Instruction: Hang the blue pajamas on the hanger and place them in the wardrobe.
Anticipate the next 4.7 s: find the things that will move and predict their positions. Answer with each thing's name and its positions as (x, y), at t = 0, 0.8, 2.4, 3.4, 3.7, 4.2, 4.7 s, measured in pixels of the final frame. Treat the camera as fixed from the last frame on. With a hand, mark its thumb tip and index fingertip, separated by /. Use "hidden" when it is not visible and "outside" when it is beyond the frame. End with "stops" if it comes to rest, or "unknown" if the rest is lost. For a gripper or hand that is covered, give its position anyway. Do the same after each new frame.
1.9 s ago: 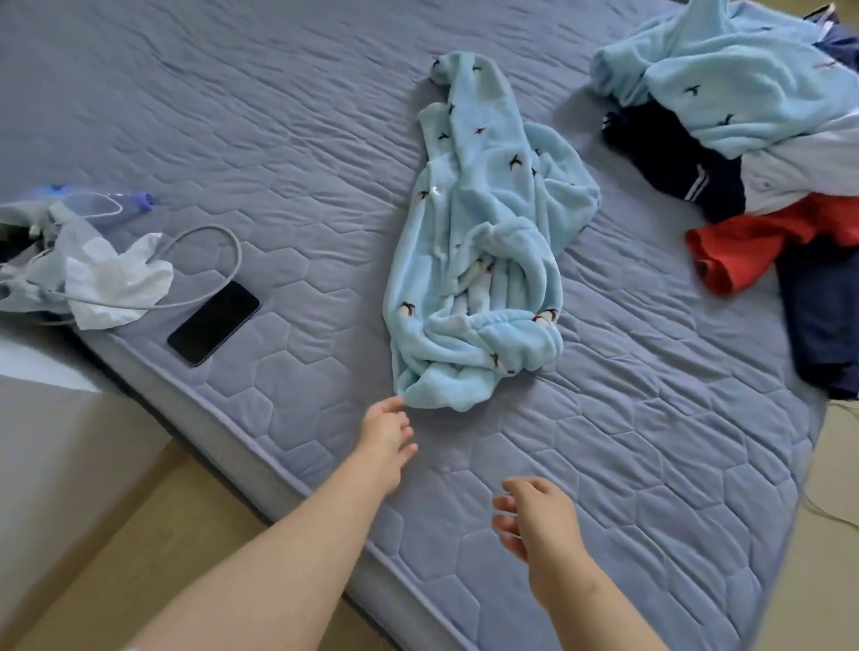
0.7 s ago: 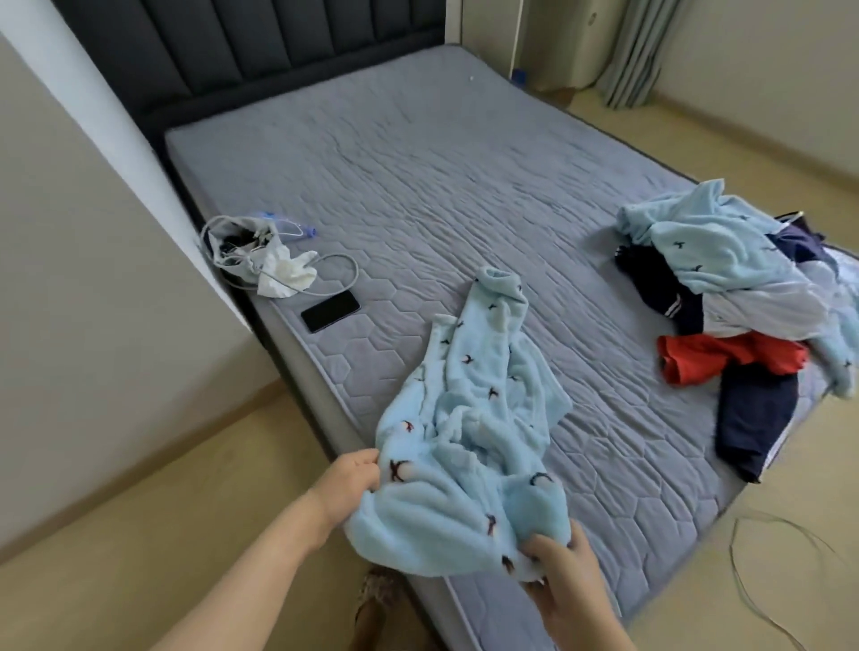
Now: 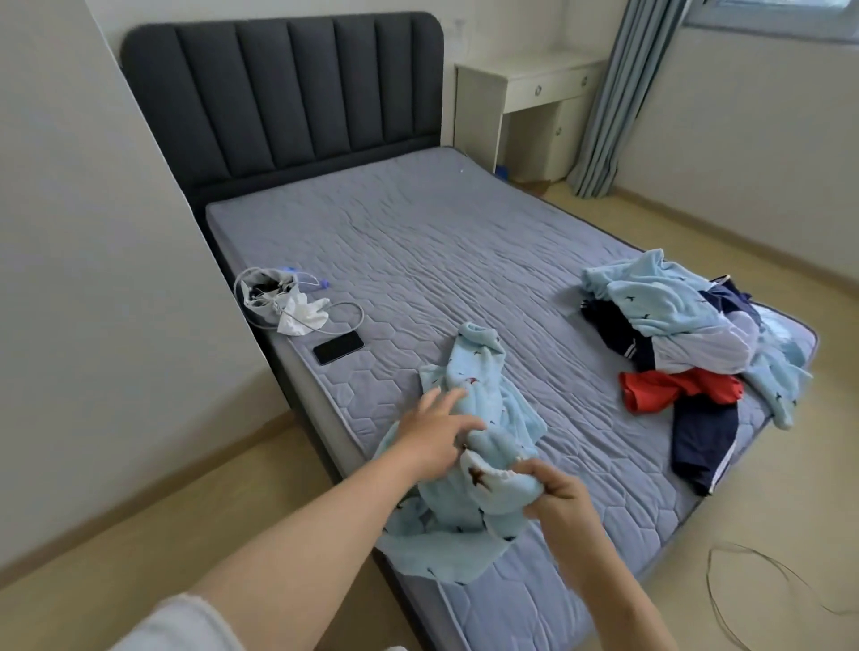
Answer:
light blue fleece pajama top: (467, 456) (282, 412) hidden hidden hidden hidden hidden
left hand: (449, 435)/(486, 411) (140, 391)/(125, 382) unknown
right hand: (520, 502)/(503, 494) (288, 390)/(278, 394) unknown

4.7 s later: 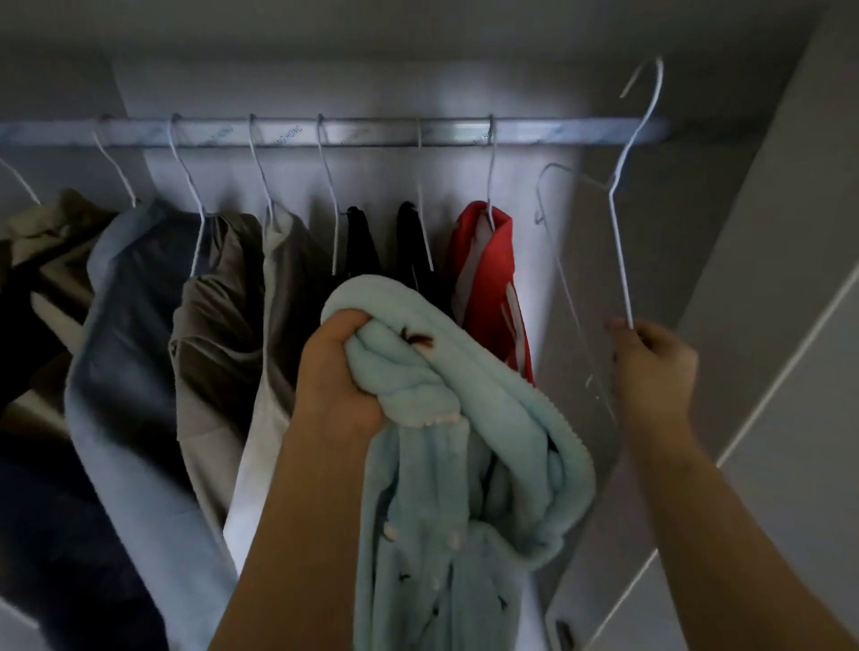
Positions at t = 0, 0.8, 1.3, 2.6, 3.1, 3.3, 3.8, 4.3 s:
light blue fleece pajama top: (454, 463) outside hidden outside hidden hidden hidden hidden
white wire hanger: (601, 242) outside hidden hidden hidden hidden hidden hidden
left hand: (363, 309)/(398, 305) outside unknown
right hand: (613, 318)/(621, 355) outside unknown

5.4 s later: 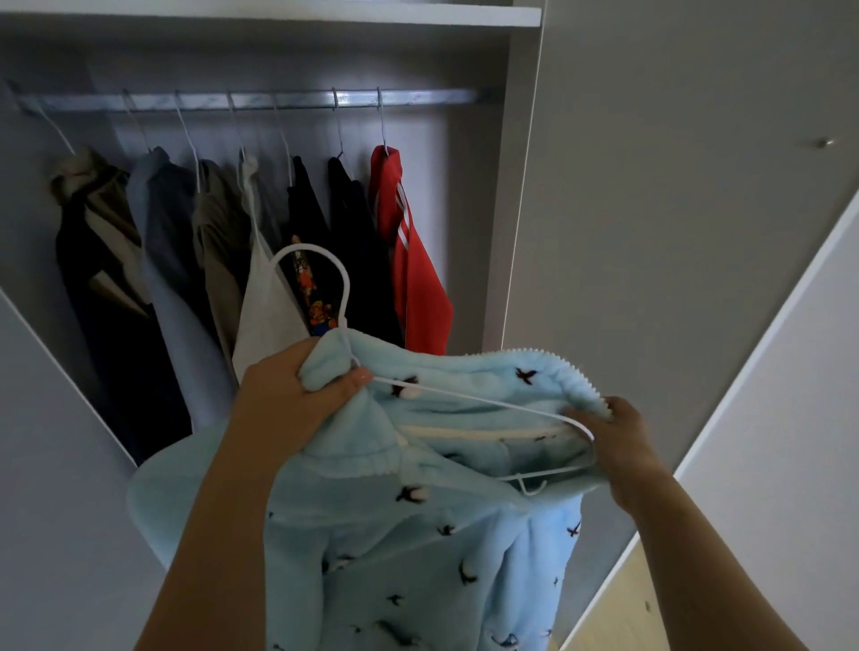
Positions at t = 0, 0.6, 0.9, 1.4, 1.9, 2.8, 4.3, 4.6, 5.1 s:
light blue fleece pajama top: (409, 503) (412, 472) (440, 476) (467, 486) (473, 481) (493, 511) (522, 500) (542, 488) (520, 363)
white wire hanger: (376, 383) (375, 353) (400, 366) (417, 323) (506, 365) (572, 389) (548, 386) (580, 376) (554, 308)
left hand: (368, 367)/(352, 353) (363, 335)/(342, 342) (394, 354)/(375, 357) (436, 364)/(419, 353) (369, 329)/(355, 316) (390, 350)/(373, 396) (470, 382)/(455, 405) (495, 365)/(491, 378) (438, 318)/(448, 320)
right hand: (561, 406)/(570, 408) (594, 349)/(607, 359) (585, 356)/(594, 368) (545, 361)/(545, 391) (523, 389)/(535, 426) (583, 417)/(586, 445) (565, 405)/(571, 445) (597, 410)/(589, 434) (570, 345)/(573, 344)

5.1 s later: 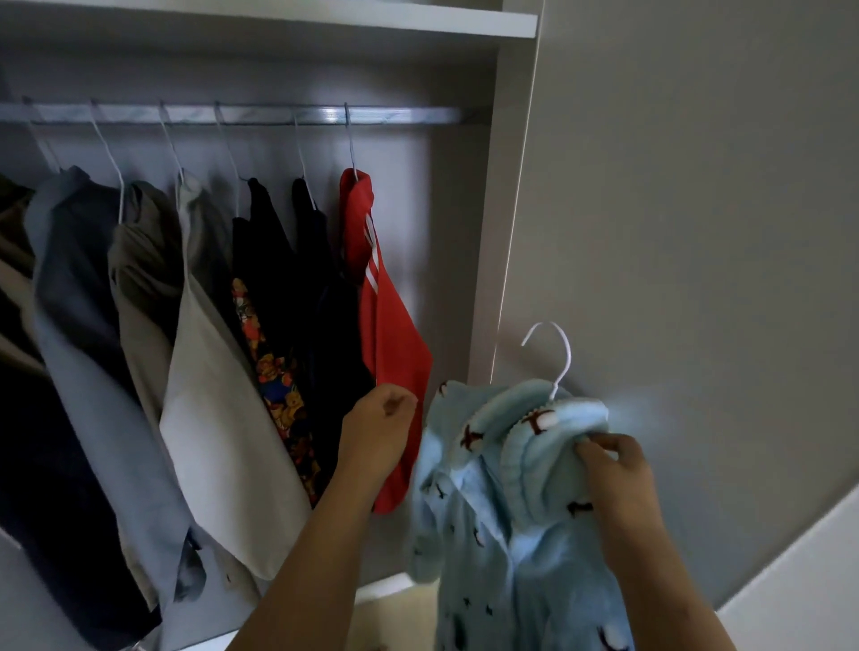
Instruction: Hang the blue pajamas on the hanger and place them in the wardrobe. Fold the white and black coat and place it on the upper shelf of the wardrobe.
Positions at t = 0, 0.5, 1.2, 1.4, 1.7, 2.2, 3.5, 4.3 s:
red and white coat on a hanger: (389, 329) (389, 329) (376, 287) (379, 273) (396, 267) (393, 274) (408, 518) hidden
light blue fleece pajama top: (517, 517) (410, 288) (406, 195) (409, 208) (415, 209) (406, 213) (450, 491) hidden
white wire hanger: (554, 387) (470, 249) (440, 112) (426, 120) (426, 148) (420, 144) hidden hidden
left hand: (408, 394)/(421, 400) (367, 249)/(373, 242) (374, 218)/(358, 179) (375, 218)/(356, 176) (390, 214)/(380, 196) (399, 218)/(369, 187) outside unknown
right hand: (576, 437)/(580, 438) (478, 293)/(473, 290) (446, 151)/(449, 141) (433, 158)/(442, 149) (434, 186)/(438, 175) (432, 210)/(434, 199) outside unknown

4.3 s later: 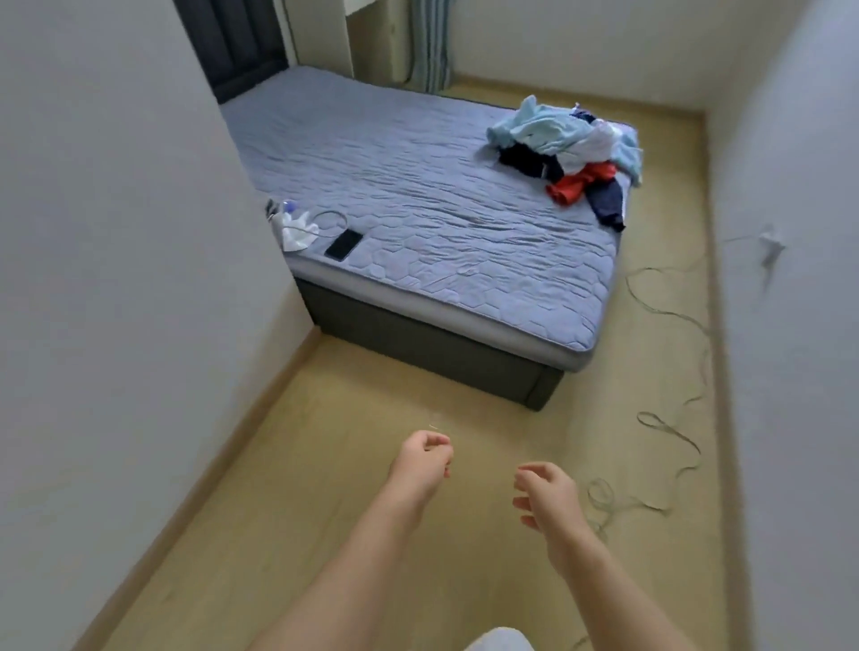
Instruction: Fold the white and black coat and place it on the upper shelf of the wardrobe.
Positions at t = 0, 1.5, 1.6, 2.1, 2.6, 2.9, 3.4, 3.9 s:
left hand: (445, 450)/(453, 443) (733, 161)/(739, 159) (733, 151)/(741, 148) (729, 110)/(735, 106) (658, 88)/(664, 83) (634, 91)/(637, 87) (612, 115)/(608, 123) (604, 130)/(593, 134)
right hand: (516, 473)/(511, 472) (776, 177)/(773, 174) (775, 166)/(774, 162) (763, 117)/(765, 112) (686, 87)/(685, 86) (661, 89)/(660, 88) (635, 104)/(635, 108) (631, 118)/(631, 119)

